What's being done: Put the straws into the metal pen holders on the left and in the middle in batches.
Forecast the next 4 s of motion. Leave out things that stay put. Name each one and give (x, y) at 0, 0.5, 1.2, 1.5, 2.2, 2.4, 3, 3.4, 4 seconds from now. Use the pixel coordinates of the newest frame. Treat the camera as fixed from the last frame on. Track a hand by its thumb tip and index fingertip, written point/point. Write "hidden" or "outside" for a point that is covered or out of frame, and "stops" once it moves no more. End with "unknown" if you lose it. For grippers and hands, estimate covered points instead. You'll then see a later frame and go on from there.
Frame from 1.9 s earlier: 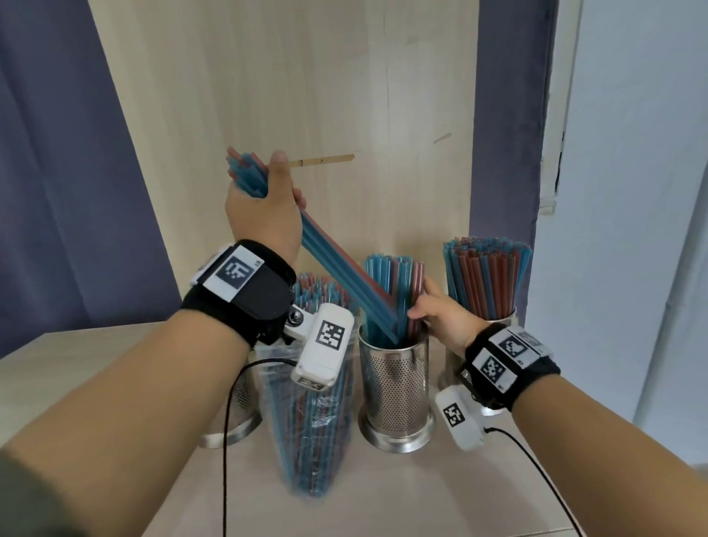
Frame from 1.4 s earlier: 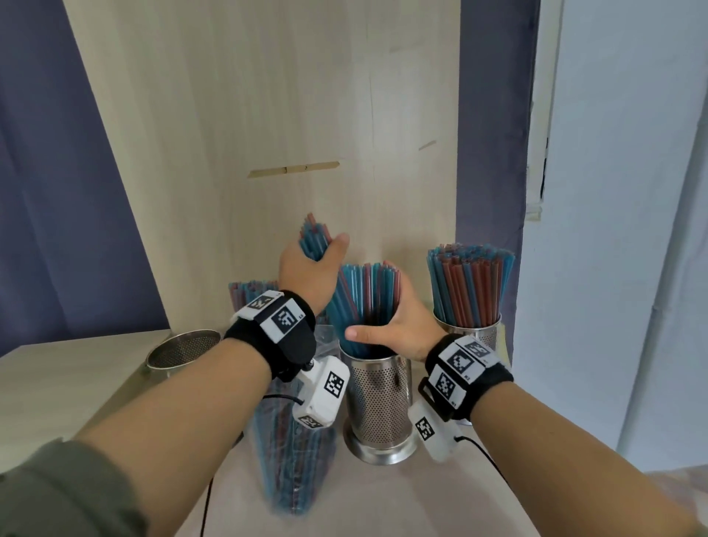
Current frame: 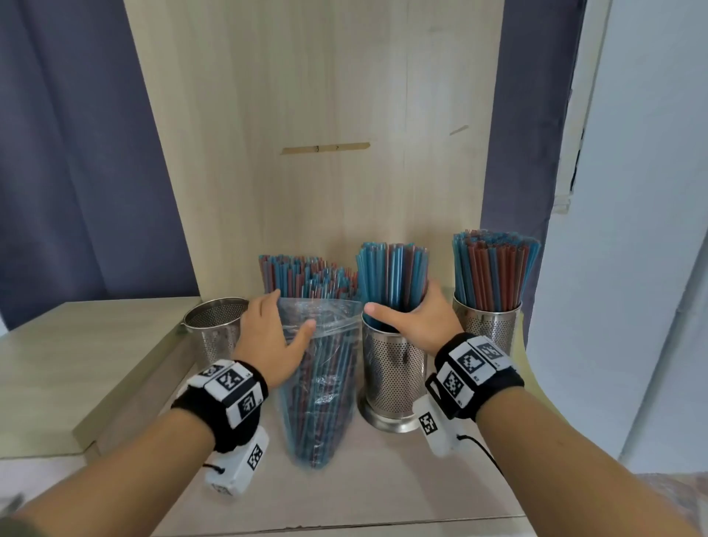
bunch of blue and red straws: hidden hidden hidden hidden (274, 268) (271, 261) (254, 244) (242, 233) (226, 209)
bunch of blue and red straws: hidden hidden hidden hidden hidden (334, 269) (338, 261) (324, 253) (342, 227)
left hand: (310, 319)/(274, 288) (320, 339)/(276, 309) (300, 282)/(274, 295) (289, 276)/(274, 282) (284, 253)/(277, 258) (279, 239)/(271, 241) (249, 180)/(238, 180) (224, 148)/(212, 151) (184, 95)/(168, 102)
right hand: (367, 305)/(402, 281) (360, 332)/(413, 275) (317, 316)/(328, 291) (315, 294)/(336, 309) (297, 300)/(319, 303) (315, 274)/(326, 283) (320, 250)/(335, 249) (315, 195)/(326, 195) (361, 127)/(380, 128)

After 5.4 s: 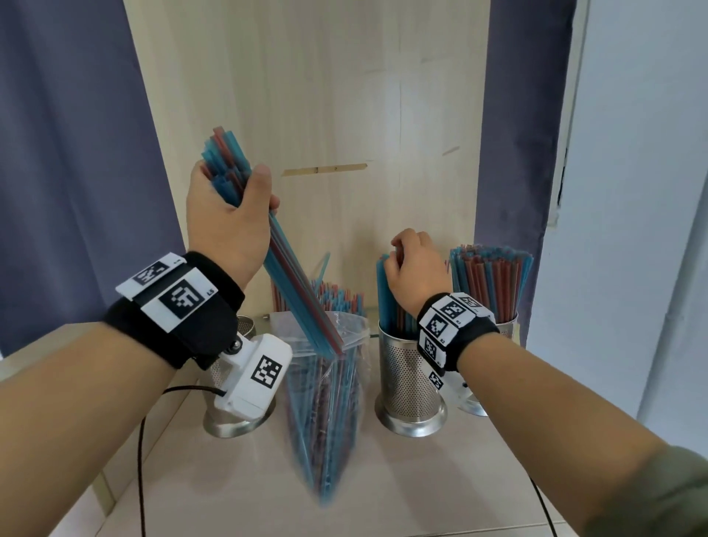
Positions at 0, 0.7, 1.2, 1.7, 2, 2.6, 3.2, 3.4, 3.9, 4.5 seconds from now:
bunch of blue and red straws: (277, 249) (271, 260) (274, 271) (310, 267) (324, 272) (338, 242) (346, 276) (366, 278) (367, 283) (392, 304)
left hand: (258, 158)/(244, 165) (252, 169)/(241, 179) (260, 179)/(248, 189) (293, 177)/(283, 187) (311, 182)/(301, 190) (304, 165)/(294, 172) (334, 212)/(323, 216) (378, 224)/(367, 221) (377, 248)/(356, 209) (431, 302)/(402, 257)
right hand: (392, 251)/(394, 242) (377, 288)/(429, 238) (386, 296)/(416, 275) (426, 280)/(437, 272) (381, 306)/(443, 246) (401, 349)/(406, 300) (385, 365)/(398, 321) (385, 365)/(399, 321) (389, 370)/(405, 320) (388, 369)/(408, 324)

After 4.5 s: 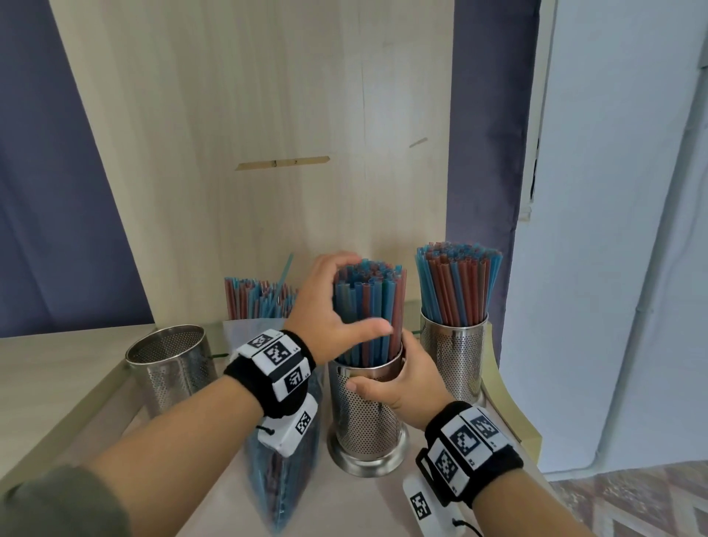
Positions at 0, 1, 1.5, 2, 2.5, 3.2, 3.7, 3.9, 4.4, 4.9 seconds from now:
perforated metal pen holder: (366, 419) (363, 419) (375, 423) (476, 450) (466, 429) stops
perforated metal pen holder: (174, 372) (174, 372) (174, 372) (174, 372) (174, 372) (174, 372) (174, 372) (174, 372) (174, 372) (169, 407)
clear plastic bag of straws: (277, 426) (283, 404) (284, 394) (287, 395) (288, 395) (290, 399) (331, 373) (347, 374) (341, 370) (343, 379)
left hand: (389, 308)/(361, 258) (302, 340)/(260, 311) (312, 375)/(244, 333) (311, 376)/(246, 335) (310, 375)/(245, 337) (301, 347)/(229, 330) (352, 350)/(316, 314) (369, 345)/(308, 303) (243, 353)/(199, 320) (217, 382)/(173, 347)
right hand: (346, 383)/(371, 330) (348, 382)/(377, 330) (361, 385)/(400, 332) (464, 400)/(509, 350) (462, 408)/(562, 347) (292, 338)/(341, 315) (329, 323)/(361, 276) (358, 320)/(392, 280) (309, 389)/(324, 322) (336, 415)/(336, 342)

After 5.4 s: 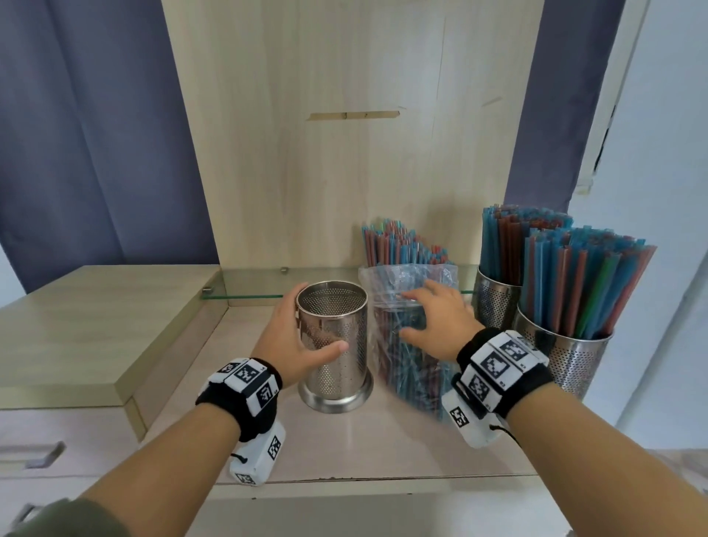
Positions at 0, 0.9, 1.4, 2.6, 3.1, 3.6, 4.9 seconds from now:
clear plastic bag of straws: (409, 327) (399, 335) (411, 324) (426, 319) (444, 336) (438, 338) (410, 340)
bunch of blue and red straws: hidden hidden hidden (504, 248) (503, 323) (489, 327) (454, 318)
left hand: (349, 347)/(312, 286) (352, 339)/(304, 282) (358, 263)/(328, 234) (411, 249)/(390, 260) (412, 254)/(377, 255) (394, 273)/(379, 269) (385, 175)/(386, 182)
right hand: (400, 327)/(403, 287) (380, 262)/(406, 270) (399, 252)/(415, 260) (520, 156)/(525, 142) (485, 266)/(495, 246) (465, 281)/(484, 251) (431, 273)/(433, 264)

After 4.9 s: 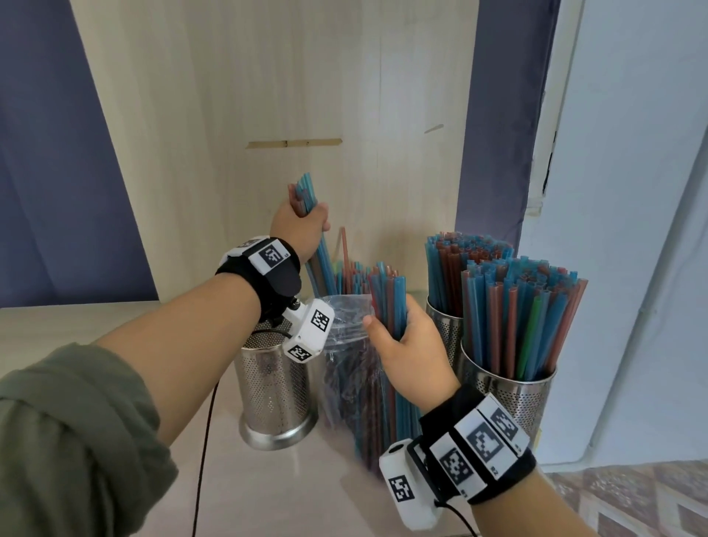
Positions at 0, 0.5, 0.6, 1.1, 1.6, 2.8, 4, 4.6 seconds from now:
bunch of blue and red straws: (393, 360) (385, 363) (386, 359) (389, 323) (350, 215) (266, 263) (263, 295) (263, 295)
bunch of blue and red straws: (317, 249) (317, 235) (314, 229) (257, 178) (113, 196) outside (107, 281) (121, 241)
left hand: (322, 206)/(323, 213) (313, 175)/(304, 172) (304, 163)/(294, 158) (215, 106)/(199, 101) (27, 106)/(6, 107) outside (66, 187)/(47, 188) (66, 136)/(61, 141)
right hand: (366, 312)/(370, 301) (357, 313)/(361, 308) (356, 307)/(360, 303) (363, 248)/(365, 251) (340, 151)/(341, 151) (240, 220)/(244, 222) (301, 280)/(333, 261) (254, 291)/(289, 269)

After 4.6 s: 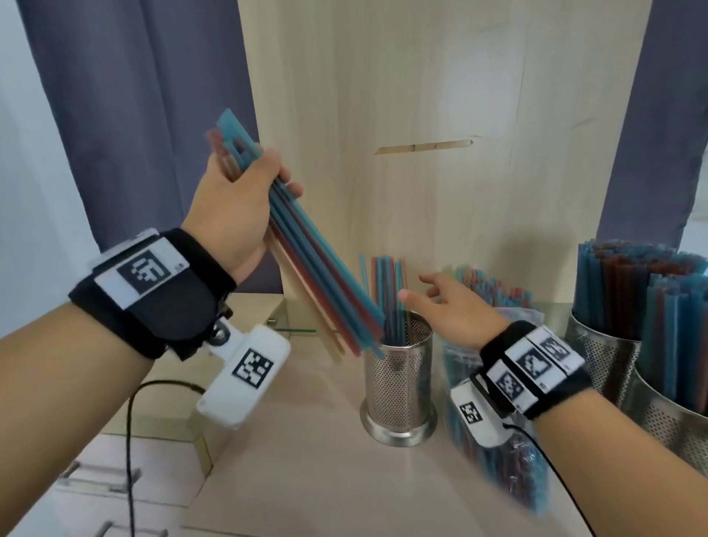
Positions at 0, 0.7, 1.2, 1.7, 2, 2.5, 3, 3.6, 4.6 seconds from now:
perforated metal pen holder: (398, 382) (398, 382) (398, 382) (398, 382) (403, 399) (395, 400) (391, 386) stops
clear plastic bag of straws: (496, 404) (496, 404) (496, 404) (496, 404) (496, 404) (496, 404) (487, 392) (481, 393) (466, 339)
bunch of blue and red straws: (303, 241) (362, 273) (379, 299) (387, 304) hidden hidden hidden hidden hidden
left hand: (275, 150)/(270, 155) (364, 210)/(362, 225) (398, 273)/(353, 240) (404, 290)/(400, 295) (398, 355)/(381, 320) (416, 398)/(385, 321) (413, 388)/(369, 316) stops
right hand: (396, 293)/(420, 272) (381, 368)/(405, 315) (383, 374)/(409, 316) (383, 376)/(409, 320) (383, 377)/(408, 321) (395, 375)/(404, 319) (476, 313)/(492, 319) (463, 317)/(513, 320) (447, 306)/(507, 264)

